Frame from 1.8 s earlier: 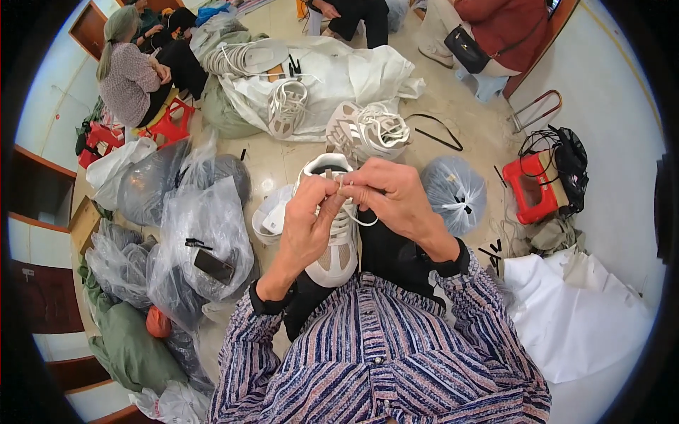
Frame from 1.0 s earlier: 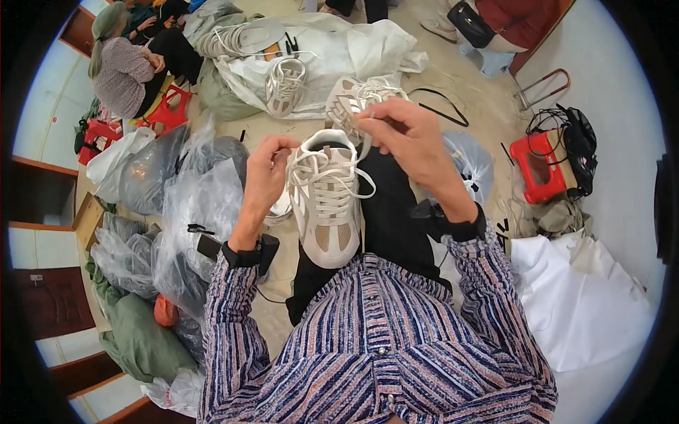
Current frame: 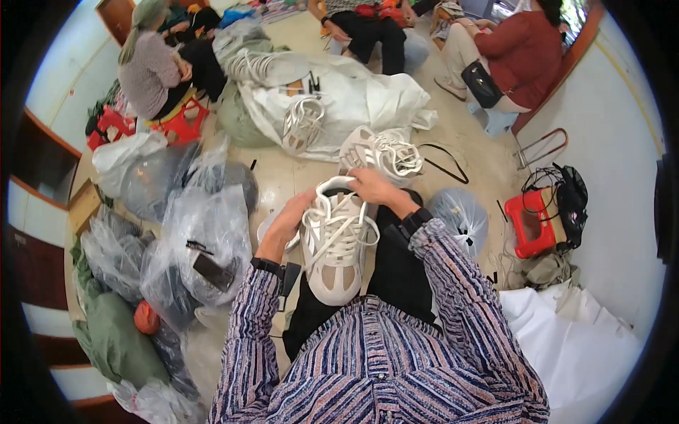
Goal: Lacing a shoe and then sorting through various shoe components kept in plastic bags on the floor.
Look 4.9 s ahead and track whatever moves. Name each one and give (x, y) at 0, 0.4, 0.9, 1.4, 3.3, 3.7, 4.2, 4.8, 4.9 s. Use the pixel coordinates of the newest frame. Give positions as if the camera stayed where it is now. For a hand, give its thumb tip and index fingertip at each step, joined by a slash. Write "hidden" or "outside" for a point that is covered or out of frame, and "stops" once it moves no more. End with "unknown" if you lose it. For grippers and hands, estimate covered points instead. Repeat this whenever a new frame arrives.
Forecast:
beige laced sneaker upper: (335, 242) (401, 247) (388, 256) (302, 163) (316, 63) stops
sneaker upper with white insole: (269, 226) (305, 226) (299, 232) (264, 215) hidden hidden hidden hidden hidden
large stack of beige sneaker uppers: (382, 155) (382, 155) (382, 155) (382, 155) (382, 155) (387, 159) (383, 161) (410, 148) (403, 143)
left hand: (311, 189)/(315, 191) (275, 232)/(276, 237) (296, 254)/(298, 252) (262, 240)/(263, 228) (313, 100)/(314, 96) (364, 155)/(361, 138) (353, 127)/(357, 140) (386, 125)/(381, 117) (384, 131)/(385, 124)
right hand: (353, 182)/(354, 177) (402, 197)/(400, 181) (371, 192)/(361, 181) (279, 202)/(251, 191) (404, 232)/(399, 218) (419, 198)/(427, 191) (411, 172)/(416, 165) (433, 191)/(435, 182) (431, 185)/(431, 176)

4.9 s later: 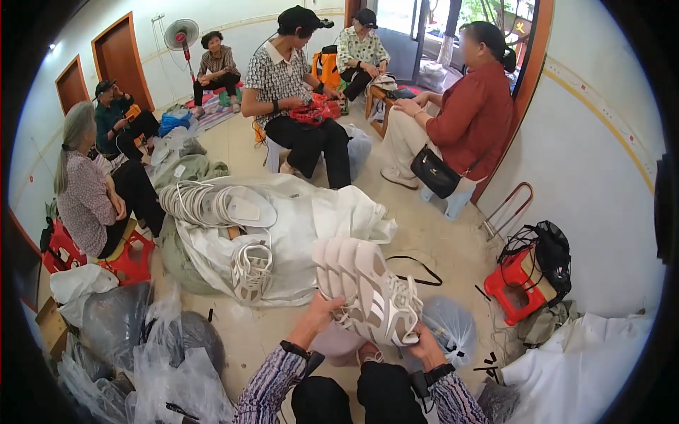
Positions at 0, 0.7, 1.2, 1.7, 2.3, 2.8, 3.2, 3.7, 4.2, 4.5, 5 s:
large stack of beige sneaker uppers: (367, 289) (343, 283) (331, 238) (270, 203) (266, 219) stops
small stack of beige sneaker uppers: (251, 272) (251, 272) (251, 272) (251, 272) (270, 267) (269, 274) (275, 266) (187, 217) (211, 237) stops
left hand: (343, 292)/(342, 276) (340, 302)/(335, 289) (330, 244)/(325, 240) (270, 221)/(269, 215) (281, 284)/(281, 273) (266, 314)/(254, 306) (264, 282)/(260, 273) (194, 212)/(189, 209) (239, 231)/(225, 230) (282, 288)/(279, 286) outside/(310, 421)
right hand: (407, 322)/(404, 309) (393, 308)/(392, 292) (402, 325)/(400, 311) (400, 345)/(390, 334) (410, 377)/(406, 365) (402, 389)/(398, 373) (393, 378)/(385, 360) (389, 364)/(380, 345) (386, 370)/(378, 350) (391, 381)/(387, 364) (376, 412)/(369, 396)

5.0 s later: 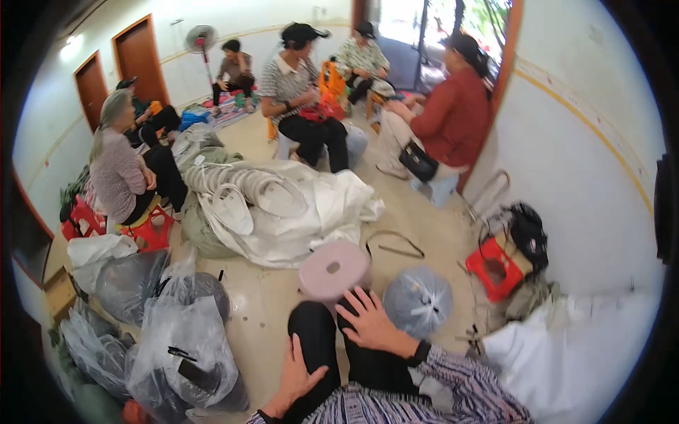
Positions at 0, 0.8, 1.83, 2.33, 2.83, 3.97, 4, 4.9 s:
plastic bag of black straps: (418, 301) (416, 299) (424, 308) (412, 314) (414, 322) (420, 322) (420, 322) (411, 316)
left hand: (324, 368)/(293, 337) (279, 379)/(249, 357) (285, 371)/(252, 351) (282, 372)/(246, 353) (294, 377)/(255, 360) (284, 375)/(249, 357) (284, 374)/(249, 357) (383, 300)/(384, 302)
right hand: (348, 330)/(341, 309) (427, 311)/(426, 312) (437, 301)/(438, 310) (414, 335)/(419, 327) (388, 369)/(394, 368) (455, 280)/(458, 271) (452, 285)/(455, 277) (433, 312)/(439, 303)

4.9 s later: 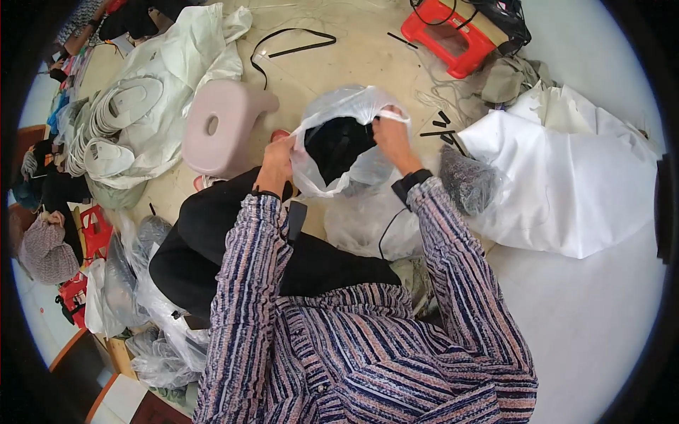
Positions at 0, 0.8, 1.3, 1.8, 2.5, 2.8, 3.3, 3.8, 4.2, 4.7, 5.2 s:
plastic bag of black straps: (345, 141) (354, 151) stops
plain black strap: hidden hidden hidden hidden hidden (282, 149) (222, 249) (237, 267) (232, 262) (241, 280) (226, 274)
black strap with buckle: (177, 320) (177, 320) (177, 320) (177, 320) (182, 317) (184, 315) (197, 293) (213, 277) (203, 284) (206, 279) (193, 309)
left hand: (299, 132)/(303, 133) (322, 209)/(322, 194) (262, 223)/(263, 199) (221, 310)/(221, 306) (192, 294)/(193, 294) (179, 302)/(185, 308) (228, 299)/(231, 279) (245, 291)/(247, 268) (240, 293)/(242, 265) (249, 294)/(243, 267) (214, 286)/(214, 278)
right hand: (377, 123)/(382, 108) (376, 218)/(364, 211) (374, 147)/(373, 146) (375, 161)/(374, 150) (386, 123)/(391, 108) (281, 159)/(284, 142) (233, 271)/(241, 268) (239, 274)/(243, 266) (234, 266)/(239, 260) (235, 275)/(242, 273) (232, 288)/(239, 284)

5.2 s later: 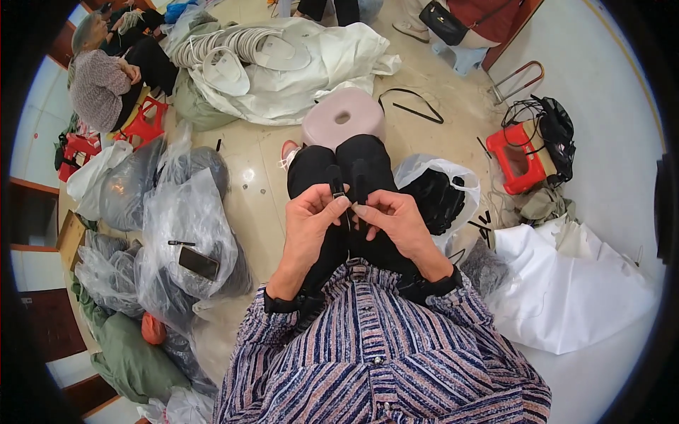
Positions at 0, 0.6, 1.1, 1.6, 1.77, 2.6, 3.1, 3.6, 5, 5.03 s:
plain black strap: (360, 196) (355, 219) (352, 207) (356, 204) (357, 203) (361, 202) (434, 199) (445, 210) hidden hidden
black strap with buckle: (337, 193) (338, 207) (341, 197) (345, 194) (347, 192) (352, 187) (310, 203) (300, 192) (172, 246) (178, 241)
left hand: (344, 198)/(343, 195) (348, 203)/(344, 209) (347, 184)/(346, 189) (347, 184)/(346, 189) (349, 185)/(347, 190) (355, 188)/(352, 188) (294, 179)/(307, 178) (276, 180)/(281, 172) (181, 240)/(175, 239) (187, 243)/(181, 242)
right hand: (359, 208)/(358, 212) (353, 218)/(354, 224) (353, 213)/(356, 221) (354, 211)/(359, 221) (354, 211)/(359, 222) (358, 213)/(365, 222) (431, 201)/(426, 210) (435, 221)/(433, 221) (413, 187)/(410, 183) (411, 186)/(409, 182)

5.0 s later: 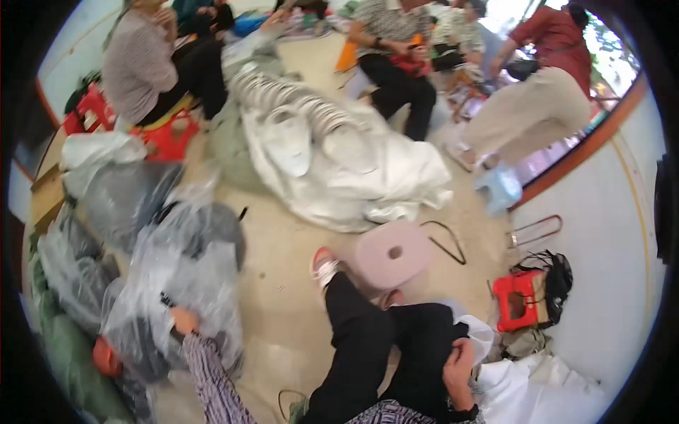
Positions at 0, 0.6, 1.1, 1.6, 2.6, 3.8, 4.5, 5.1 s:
black strap with buckle: (171, 303) (187, 278) (307, 251) (248, 249) (163, 311) stops
black strap with buckle: (165, 298) (180, 272) (314, 254) (258, 248) (166, 308) stops
left hand: (176, 303)/(168, 296) (190, 279)/(189, 278) (308, 264)/(310, 263) (260, 255)/(262, 255) (208, 302)/(209, 302) (314, 361)/(314, 358) (266, 360)/(270, 359) (290, 357)/(292, 358)
right hand: (456, 348)/(455, 344) (446, 346)/(446, 342) (424, 355)/(422, 355) (421, 354)/(419, 354) (422, 354)/(420, 353) (426, 353)/(426, 352) stops

